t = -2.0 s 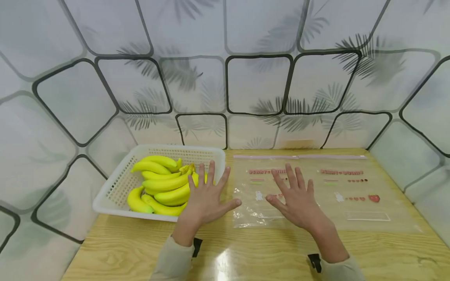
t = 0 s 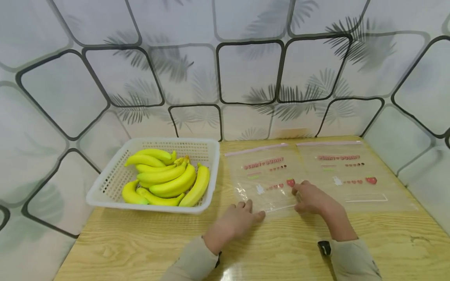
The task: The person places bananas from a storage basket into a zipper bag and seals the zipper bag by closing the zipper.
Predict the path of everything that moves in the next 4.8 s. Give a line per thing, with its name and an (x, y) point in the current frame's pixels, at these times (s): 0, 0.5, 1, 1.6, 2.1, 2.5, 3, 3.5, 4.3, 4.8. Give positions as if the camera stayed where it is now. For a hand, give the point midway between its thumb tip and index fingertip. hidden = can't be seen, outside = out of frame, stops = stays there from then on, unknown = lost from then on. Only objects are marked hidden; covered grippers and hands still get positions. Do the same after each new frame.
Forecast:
clear zipper bag with pink zip: (266, 180) (267, 181) (266, 183) (269, 184) (269, 185) (271, 187) (270, 190) (269, 192) (269, 195) (270, 195)
left hand: (255, 217) (257, 206) (256, 209) (262, 216) (266, 219) (266, 212) (260, 209) (263, 211) (259, 210) (260, 215)
right hand: (294, 202) (297, 202) (291, 204) (294, 206) (290, 204) (295, 205) (280, 209) (283, 208) stops

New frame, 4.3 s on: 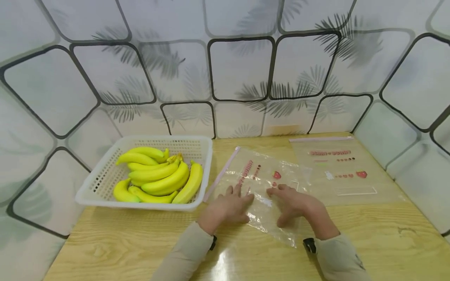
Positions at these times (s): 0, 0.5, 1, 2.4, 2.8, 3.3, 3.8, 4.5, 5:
left hand: (252, 206) (253, 211) (248, 210) (249, 209) (251, 208) (254, 210) (250, 213) (237, 200) (230, 186)
right hand: (274, 208) (277, 207) (281, 206) (278, 204) (278, 204) (281, 204) (281, 202) (277, 202) (261, 195)

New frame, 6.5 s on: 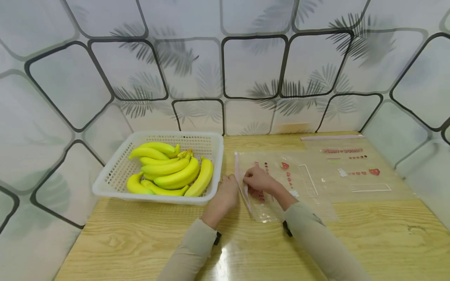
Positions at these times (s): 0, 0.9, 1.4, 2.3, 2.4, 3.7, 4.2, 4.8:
left hand: (234, 187) (246, 173) (248, 172) (246, 175) (247, 175) (250, 171) (247, 165) (208, 163)
right hand: (244, 182) (250, 182) (260, 177) (285, 169) (286, 168) (278, 169) (276, 171) (272, 173)

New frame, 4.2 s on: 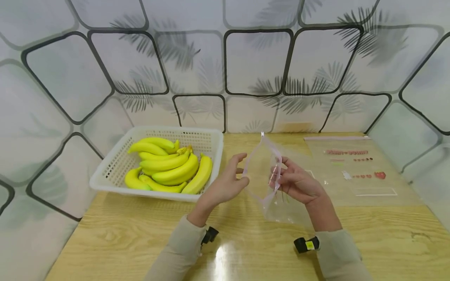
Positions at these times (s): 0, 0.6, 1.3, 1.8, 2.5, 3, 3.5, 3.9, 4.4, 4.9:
yellow banana: (200, 176) (200, 176) (206, 170) (205, 170) (200, 156) (204, 138) (234, 149) (257, 164) (254, 167) (254, 171)
left hand: (246, 164) (207, 161) (203, 172) (201, 171) (202, 163) (203, 138) (237, 157) (256, 176) (251, 174) (251, 175)

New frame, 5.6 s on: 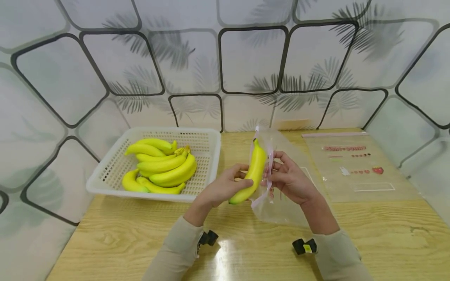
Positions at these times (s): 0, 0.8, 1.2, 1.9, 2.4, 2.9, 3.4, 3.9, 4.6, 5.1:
clear zipper bag with pink zip: (281, 181) (282, 177) (282, 176) (282, 176) (283, 175) (283, 175) (279, 180) (278, 178) (287, 167) (295, 170)
yellow banana: (256, 172) (259, 171) (260, 168) (261, 166) (262, 165) (264, 166) (272, 188) (274, 187) (301, 190) (308, 195)
left hand: (253, 174) (253, 179) (254, 178) (254, 176) (253, 175) (253, 175) (250, 176) (245, 168) (247, 150) (248, 154)
right hand: (266, 167) (270, 164) (270, 164) (270, 163) (272, 161) (272, 161) (271, 161) (278, 158) (309, 146) (316, 142)

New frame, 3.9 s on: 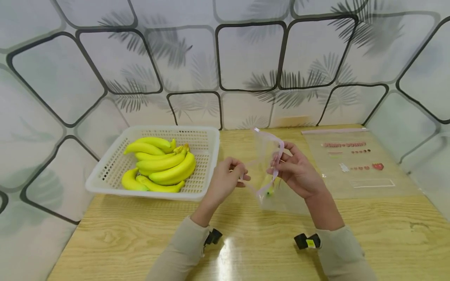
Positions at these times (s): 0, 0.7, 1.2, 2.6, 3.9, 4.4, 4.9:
clear zipper bag with pink zip: (277, 176) (286, 165) (293, 168) (272, 176) (268, 180) stops
yellow banana: (273, 184) (299, 188) (306, 192) (300, 199) hidden hidden hidden
left hand: (244, 166) (246, 147) (246, 152) (234, 153) (184, 182) (182, 187) (183, 188)
right hand: (276, 156) (307, 143) (314, 140) (280, 151) (270, 159) stops

